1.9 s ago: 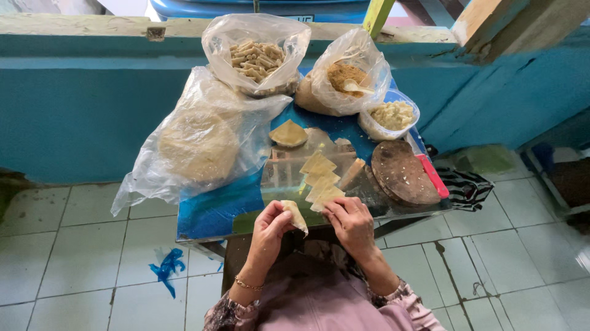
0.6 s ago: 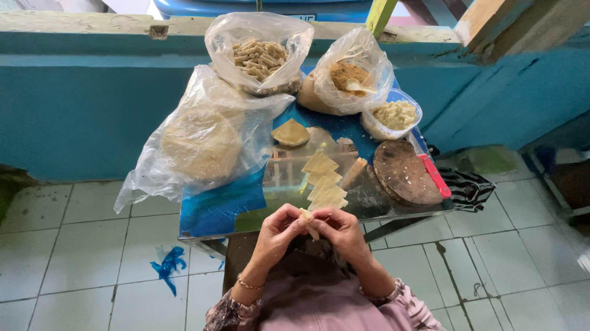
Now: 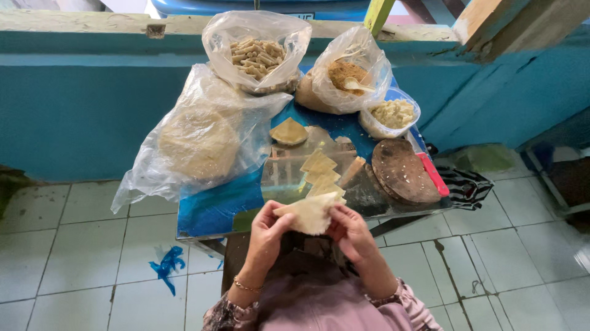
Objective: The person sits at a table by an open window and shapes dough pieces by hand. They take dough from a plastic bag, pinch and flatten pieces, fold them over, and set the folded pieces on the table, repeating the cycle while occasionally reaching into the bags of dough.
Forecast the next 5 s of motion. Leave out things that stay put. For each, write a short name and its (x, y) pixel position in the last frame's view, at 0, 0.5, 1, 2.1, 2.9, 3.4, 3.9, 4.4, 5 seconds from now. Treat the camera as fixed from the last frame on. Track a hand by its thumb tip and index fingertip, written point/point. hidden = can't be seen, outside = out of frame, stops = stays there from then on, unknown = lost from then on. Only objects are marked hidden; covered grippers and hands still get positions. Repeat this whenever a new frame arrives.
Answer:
triangular dough wrapper: (304, 216) (282, 211) (303, 214) (322, 217) (321, 217) (323, 211) (323, 211) (317, 211) (313, 192)
row of overlapping dough wrappers: (322, 176) (322, 176) (322, 176) (322, 176) (322, 176) (319, 176) (318, 175) (312, 179) (313, 164)
left hand: (291, 215)/(290, 212) (277, 209)/(276, 207) (294, 214)/(292, 209) (317, 223)/(307, 227) (305, 192)/(299, 191) (318, 164)/(307, 155) (316, 183)/(299, 166) (312, 199)/(295, 184) (307, 176)/(301, 173)
right hand: (335, 209)/(329, 206) (332, 219)/(328, 207) (328, 222)/(329, 211) (326, 207)/(329, 202) (327, 203)/(326, 197) (321, 164)/(320, 143) (318, 168)/(312, 157) (315, 172)/(310, 164) (308, 157)/(305, 145)

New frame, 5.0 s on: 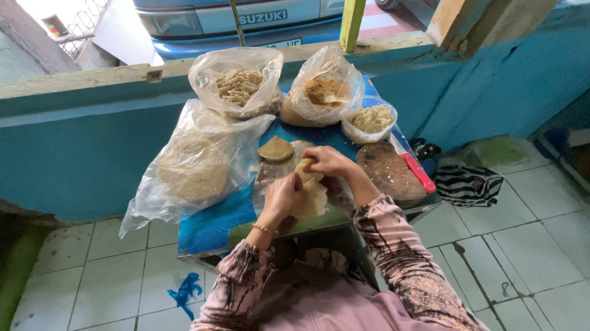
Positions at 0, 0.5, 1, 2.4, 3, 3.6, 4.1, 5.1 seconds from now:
triangular dough wrapper: (311, 203) (312, 187) (311, 194) (309, 207) stops
row of overlapping dough wrappers: (309, 177) (308, 162) (311, 168) (308, 171) (311, 171) stops
left hand: (305, 189)/(299, 187) (305, 189)/(300, 176) (300, 191)/(292, 188) (293, 187)/(291, 179) (297, 159)/(295, 156) (304, 162)/(300, 158) stops
right hand: (303, 171)/(300, 159) (308, 154)/(307, 132) (322, 191)/(331, 188) (314, 184)/(317, 176) (318, 136)/(322, 138) (316, 145)/(321, 143) (306, 139)/(309, 136) (312, 151)/(315, 147)

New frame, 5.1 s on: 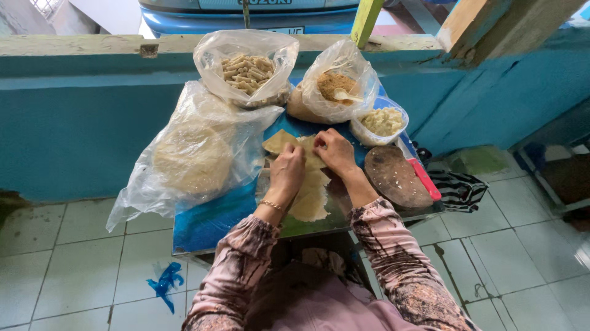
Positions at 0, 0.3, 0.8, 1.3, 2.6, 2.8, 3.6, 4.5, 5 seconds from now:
left hand: (305, 154)/(303, 153) (302, 169)/(301, 167) (305, 176)/(304, 174) (303, 175)/(303, 172) (306, 173)/(307, 167) (306, 172)/(307, 164) (299, 204)/(295, 198) (302, 207)/(296, 206) (308, 209)/(302, 208)
right hand: (312, 147)/(315, 143) (314, 155)/(315, 151) (313, 168)/(313, 162) (314, 166)/(315, 160) (314, 160)/(313, 156) (314, 169)/(313, 163) (312, 189)/(311, 184) (310, 183)/(313, 180) (317, 189)/(312, 182)

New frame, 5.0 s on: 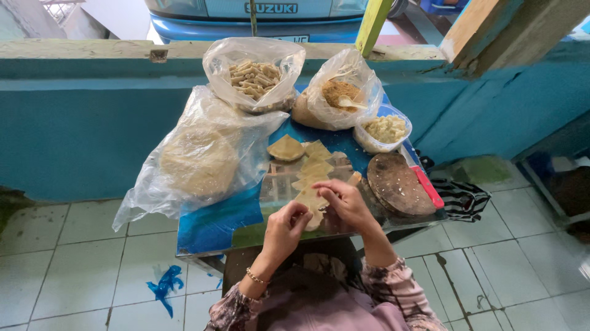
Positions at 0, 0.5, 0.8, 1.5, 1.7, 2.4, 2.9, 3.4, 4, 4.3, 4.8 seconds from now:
left hand: (310, 214)/(304, 213) (316, 217)/(310, 214) (310, 212)/(305, 212) (304, 153)/(303, 150) (303, 157)/(296, 145) (296, 146)/(293, 138) (305, 155)/(309, 145) (310, 148)/(316, 142) (304, 158)/(309, 160) (303, 156)/(309, 157) (306, 161)/(311, 158)
right hand: (320, 194)/(315, 187) (321, 209)/(322, 207) (322, 204)/(324, 199) (316, 148)/(315, 144) (301, 150)/(307, 146) (311, 162)/(313, 155) (318, 163)/(318, 159) (318, 165)/(318, 160) (317, 160)/(318, 156) (312, 156)/(313, 151) (353, 145)/(357, 129)

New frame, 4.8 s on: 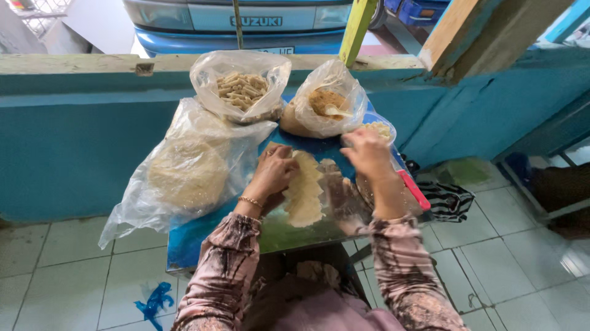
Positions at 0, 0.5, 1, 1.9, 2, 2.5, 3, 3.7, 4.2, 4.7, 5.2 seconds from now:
left hand: (296, 170)/(300, 166) (288, 173)/(290, 170) (300, 223)/(304, 216) (304, 224)/(305, 220) (304, 224)/(305, 220) (304, 180)/(308, 171) (298, 171)/(306, 165) (296, 170)/(307, 163) (298, 170)/(309, 163) (294, 170)/(299, 165) (298, 208)/(296, 204)
right hand: (341, 152)/(344, 136) (365, 152)/(369, 151) (350, 172)/(341, 165) (329, 190)/(307, 176) (331, 188)/(308, 172) (330, 175)/(306, 161) (352, 147)/(360, 133) (320, 164)/(302, 147) (318, 165)/(300, 150) (318, 205)/(302, 194) (325, 200)/(305, 188)

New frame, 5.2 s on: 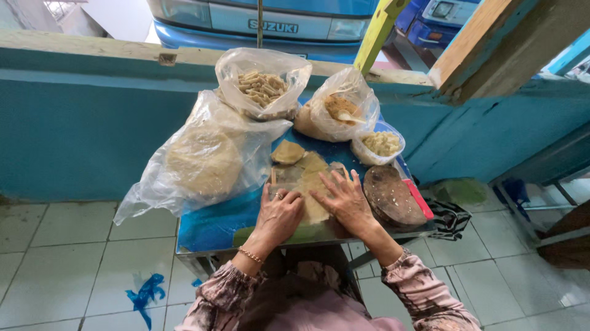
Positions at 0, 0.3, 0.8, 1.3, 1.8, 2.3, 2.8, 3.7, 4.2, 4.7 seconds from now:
white plastic spoon: (348, 117) (348, 117) (348, 117) (350, 118) (343, 115) (346, 122) (319, 212) (318, 209) (355, 120) (346, 121)
left hand: (301, 208)/(300, 205) (301, 209)/(300, 205) (301, 208)/(300, 203) (298, 209)/(299, 205) (291, 212)/(298, 204) (289, 204)/(293, 197) (297, 216)/(303, 207) (298, 227)/(304, 216) (296, 225)/(299, 216) (297, 223)/(292, 221)
right hand: (328, 203)/(310, 189) (332, 186)/(313, 173) (341, 160)/(334, 146) (361, 129)/(364, 122) (343, 111)/(342, 111) (354, 120)/(352, 121) (333, 206)/(331, 203) (332, 205)/(330, 202) (367, 124)/(367, 122) (331, 179)/(333, 181)

